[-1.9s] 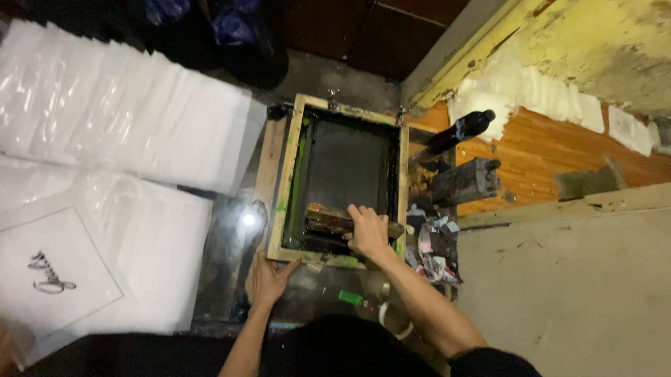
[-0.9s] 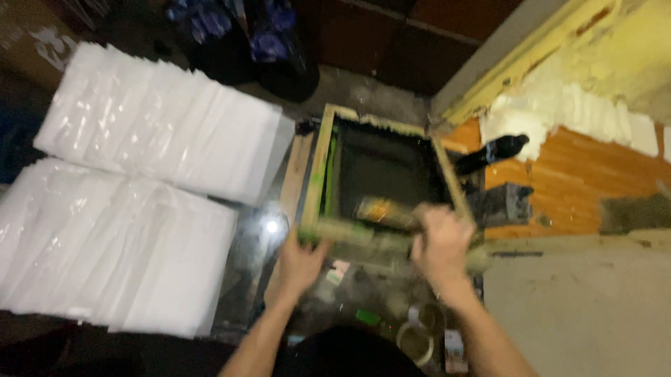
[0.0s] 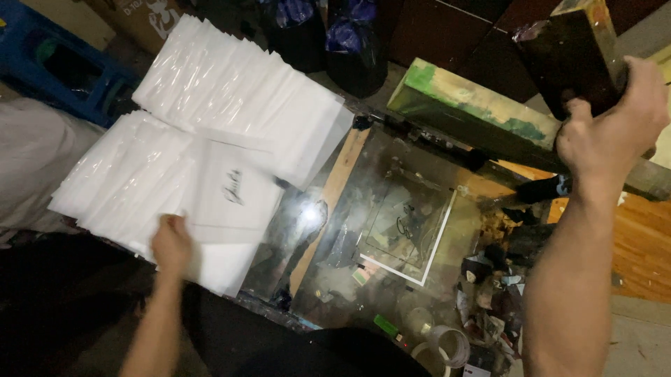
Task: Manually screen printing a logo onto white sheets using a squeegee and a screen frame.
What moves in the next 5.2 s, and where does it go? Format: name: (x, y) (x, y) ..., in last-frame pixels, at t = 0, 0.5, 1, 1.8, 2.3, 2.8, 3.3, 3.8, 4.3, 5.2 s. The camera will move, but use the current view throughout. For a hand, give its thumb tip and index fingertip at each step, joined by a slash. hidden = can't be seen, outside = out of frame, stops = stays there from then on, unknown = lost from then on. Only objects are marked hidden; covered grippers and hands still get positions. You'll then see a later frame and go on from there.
wooden squeegee: (579, 65) (583, 74) (573, 69) (444, 240) (426, 190) (423, 188) (438, 239) (551, 148) (566, 112) (557, 120)
wooden screen printing frame: (508, 131) (515, 136) (505, 128) (438, 191) (410, 205) (410, 205) (425, 198) (473, 164) (484, 153) (490, 152)
translucent white plastic sheet: (233, 186) (209, 171) (209, 171) hidden hidden hidden hidden hidden hidden hidden
translucent white plastic sheet: hidden (328, 143) (407, 214) hidden hidden hidden hidden (394, 215) (180, 139) (183, 132)
left hand: (180, 216)/(177, 222) (338, 167)/(341, 152) (418, 259)/(423, 236) (359, 255)/(345, 219) (340, 265)/(332, 259) (338, 266)/(321, 267) (359, 252)/(343, 242) (342, 242)/(340, 240) (209, 227)/(194, 199) (423, 253)/(422, 226)
right hand: (577, 101)/(614, 75) (572, 109)/(610, 74) (568, 96)/(604, 68) (457, 257)/(456, 238) (414, 206)/(425, 180) (415, 200)/(424, 179) (437, 256)/(445, 234) (552, 184)/(574, 143) (564, 144)/(590, 114) (565, 146)/(580, 126)

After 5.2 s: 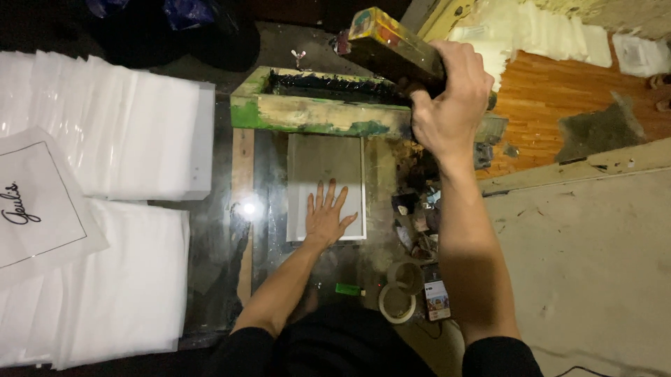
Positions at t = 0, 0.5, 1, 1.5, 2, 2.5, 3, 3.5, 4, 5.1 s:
wooden squeegee: (404, 55) (405, 80) (337, 222) (332, 117) (386, 138) (409, 10) (409, 0) outside outside outside
wooden screen printing frame: (359, 109) (346, 120) (320, 174) (320, 174) (345, 146) (378, 88) (391, 77) (388, 77) (379, 79) (381, 76)
translucent white plastic sheet: (325, 188) (324, 191) (323, 194) (322, 198) (320, 203) (317, 192) (74, 262) (91, 273) (91, 273) hidden
translucent white plastic sheet: hidden hidden hidden hidden hidden hidden hidden (254, 166) (309, 185) (336, 208)
left hand: (355, 214)/(345, 188) (352, 208)/(339, 187) (284, 262)/(264, 265) (281, 263)/(266, 270) (273, 203)/(265, 174) (275, 233)/(275, 238) (92, 269)/(65, 266) (284, 182)/(279, 163) (271, 149)/(265, 154) (311, 171)/(305, 179)
right hand: (417, 82)/(427, 53) (415, 107)/(426, 70) (338, 241)/(333, 212) (326, 134)/(328, 110) (408, 164)/(405, 126) (427, 51)/(438, 2) (417, 29)/outside (418, 17)/outside (410, 26)/outside (408, 25)/outside

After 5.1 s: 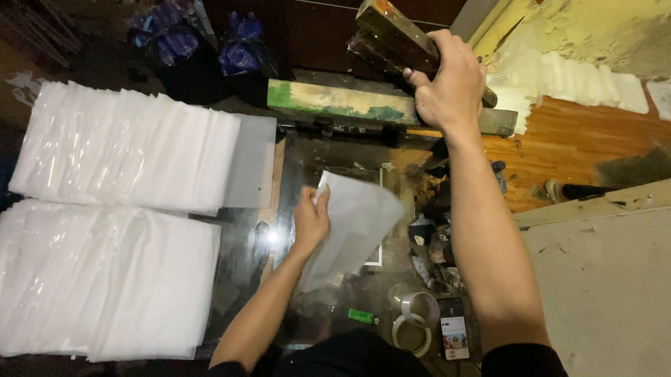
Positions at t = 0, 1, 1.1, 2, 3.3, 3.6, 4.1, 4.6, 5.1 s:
wooden squeegee: (407, 48) (397, 56) (397, 55) (356, 152) (349, 240) (348, 151) (388, 182) (420, 53) (422, 36)
wooden screen printing frame: (386, 110) (376, 114) (375, 115) (336, 195) (336, 195) (336, 195) (353, 172) (385, 121) (394, 102)
translucent white plastic sheet: (346, 228) (341, 212) (342, 211) hidden hidden hidden (333, 241) (342, 213) (255, 229)
left hand: (325, 193)/(320, 200) (342, 219)/(323, 189) (341, 219)/(324, 189) (301, 278)/(285, 257) (296, 280)/(281, 279) (297, 278)/(277, 288) (298, 218)/(286, 202) (306, 248)/(300, 251) (215, 270)/(217, 280)
right hand: (408, 70)/(424, 49) (397, 75)/(416, 47) (396, 76)/(415, 50) (367, 165)/(352, 147) (355, 256)/(347, 236) (353, 162)/(347, 147) (412, 205)/(404, 177) (438, 98)/(446, 52) (436, 70)/(447, 29)

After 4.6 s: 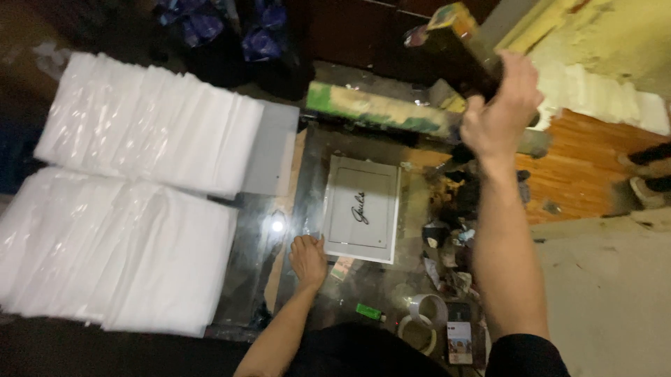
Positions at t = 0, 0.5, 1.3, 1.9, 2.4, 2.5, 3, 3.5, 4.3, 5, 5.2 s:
wooden squeegee: (467, 54) (471, 38) (465, 34) (461, 59) (459, 46) (459, 47) (452, 47) (448, 47) (378, 159) (366, 236) (359, 235)
wooden screen printing frame: (419, 120) (430, 103) (429, 100) (424, 117) (423, 108) (424, 108) (417, 106) (418, 105) (359, 188) stops
translucent white plastic sheet: (361, 208) (276, 217) (154, 222) (154, 222) (154, 222) (154, 222) hidden hidden hidden hidden hidden
translucent white plastic sheet: (269, 149) (269, 149) (292, 178) (309, 185) (343, 213) (349, 218) (355, 203) (361, 203) hidden hidden hidden
left hand: (320, 240)/(314, 242) (230, 254)/(231, 264) (313, 202)/(308, 189) (285, 164)/(278, 166) (349, 189)/(337, 171) (349, 192)/(339, 172) (346, 223)/(336, 196) (349, 222)/(341, 195) (316, 266)/(292, 243) (313, 267)/(292, 268) (313, 265)/(291, 268)
right hand: (479, 102)/(495, 56) (480, 73)/(498, 33) (472, 68)/(493, 34) (463, 88)/(484, 51) (458, 71)/(482, 43) (456, 68)/(480, 45) (450, 71)/(476, 42) (450, 72)/(472, 49) (377, 171)/(376, 156) (365, 253)/(366, 226) (354, 242)/(360, 227)

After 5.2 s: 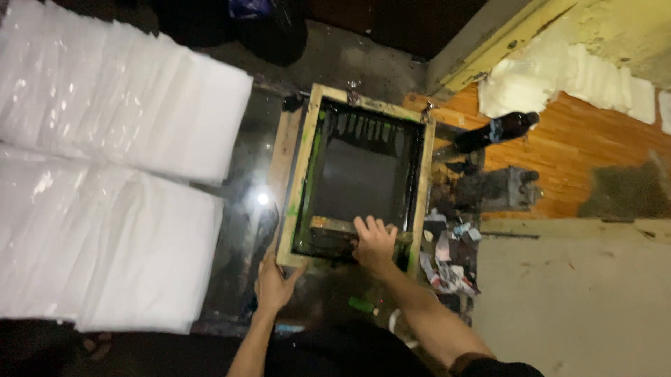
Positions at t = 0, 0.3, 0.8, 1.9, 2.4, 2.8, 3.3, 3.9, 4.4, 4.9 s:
wooden squeegee: (356, 230) (372, 126) (434, 189) (496, 43) (493, 32) (495, 36) (497, 36) (491, 15) (490, 26) (484, 30)
wooden screen printing frame: (360, 182) (360, 182) (392, 165) (451, 104) (451, 98) (448, 104) (443, 102) (447, 90) (443, 92) (436, 98)
translucent white plastic sheet: hidden hidden (356, 240) (350, 200) (208, 211) (109, 199) hidden hidden hidden hidden
translucent white plastic sheet: hidden hidden hidden hidden hidden hidden (235, 131) (302, 198) (352, 197) (356, 195)
fanned stack of white plastic sheets: (121, 96) (121, 96) (121, 96) (121, 96) (121, 96) (121, 96) (127, 99) (160, 116) (169, 110) (169, 110)
left hand: (309, 264)/(285, 266) (302, 263)/(284, 260) (311, 218)/(310, 196) (316, 240)/(310, 241) (145, 257)/(139, 266) (224, 173)/(220, 169) (237, 131)/(221, 106) (300, 197)/(293, 170) (365, 221)/(358, 192) (369, 218)/(364, 190)
right hand: (351, 238)/(358, 222) (369, 139)/(371, 117) (449, 211)/(456, 186) (503, 80)/(530, 37) (496, 63)/(524, 31) (493, 69)/(523, 33) (496, 63)/(522, 25) (494, 50)/(520, 14) (486, 55)/(516, 22) (483, 63)/(512, 32)

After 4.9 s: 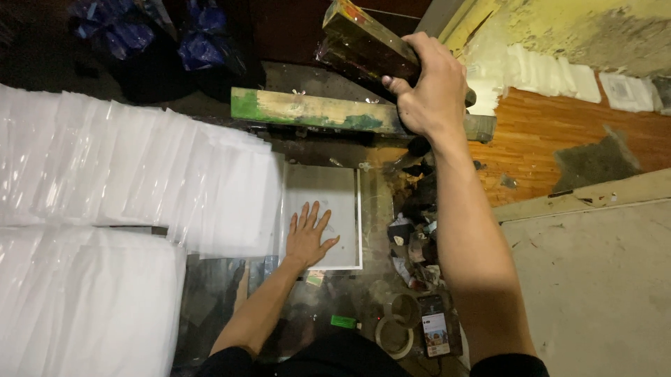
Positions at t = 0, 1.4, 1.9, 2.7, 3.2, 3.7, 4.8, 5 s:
wooden squeegee: (377, 52) (333, 237) (332, 229) (373, 221) (397, 56) (399, 48) (394, 63) (376, 122)
wooden screen printing frame: (359, 115) (322, 200) (322, 200) (328, 184) (364, 122) (371, 115) (360, 122) (343, 147)
translucent white plastic sheet: (321, 217) hidden hidden (319, 262) (315, 215) (75, 256) stops
translucent white plastic sheet: hidden hidden hidden hidden hidden (264, 205) (322, 211) (322, 218)
left hand: (337, 237)/(329, 211) (280, 288)/(256, 268) (278, 294)/(249, 269) (281, 249)/(266, 245) (278, 232)/(278, 239) (226, 236)/(199, 214) (345, 239)/(333, 210) (327, 243)/(311, 222)
right hand: (385, 79)/(400, 50) (333, 256)/(329, 230) (333, 244)/(329, 222) (394, 238)/(386, 213) (421, 108)/(424, 58) (417, 91)/(426, 50) (413, 102)/(418, 61) (403, 154)/(404, 121)

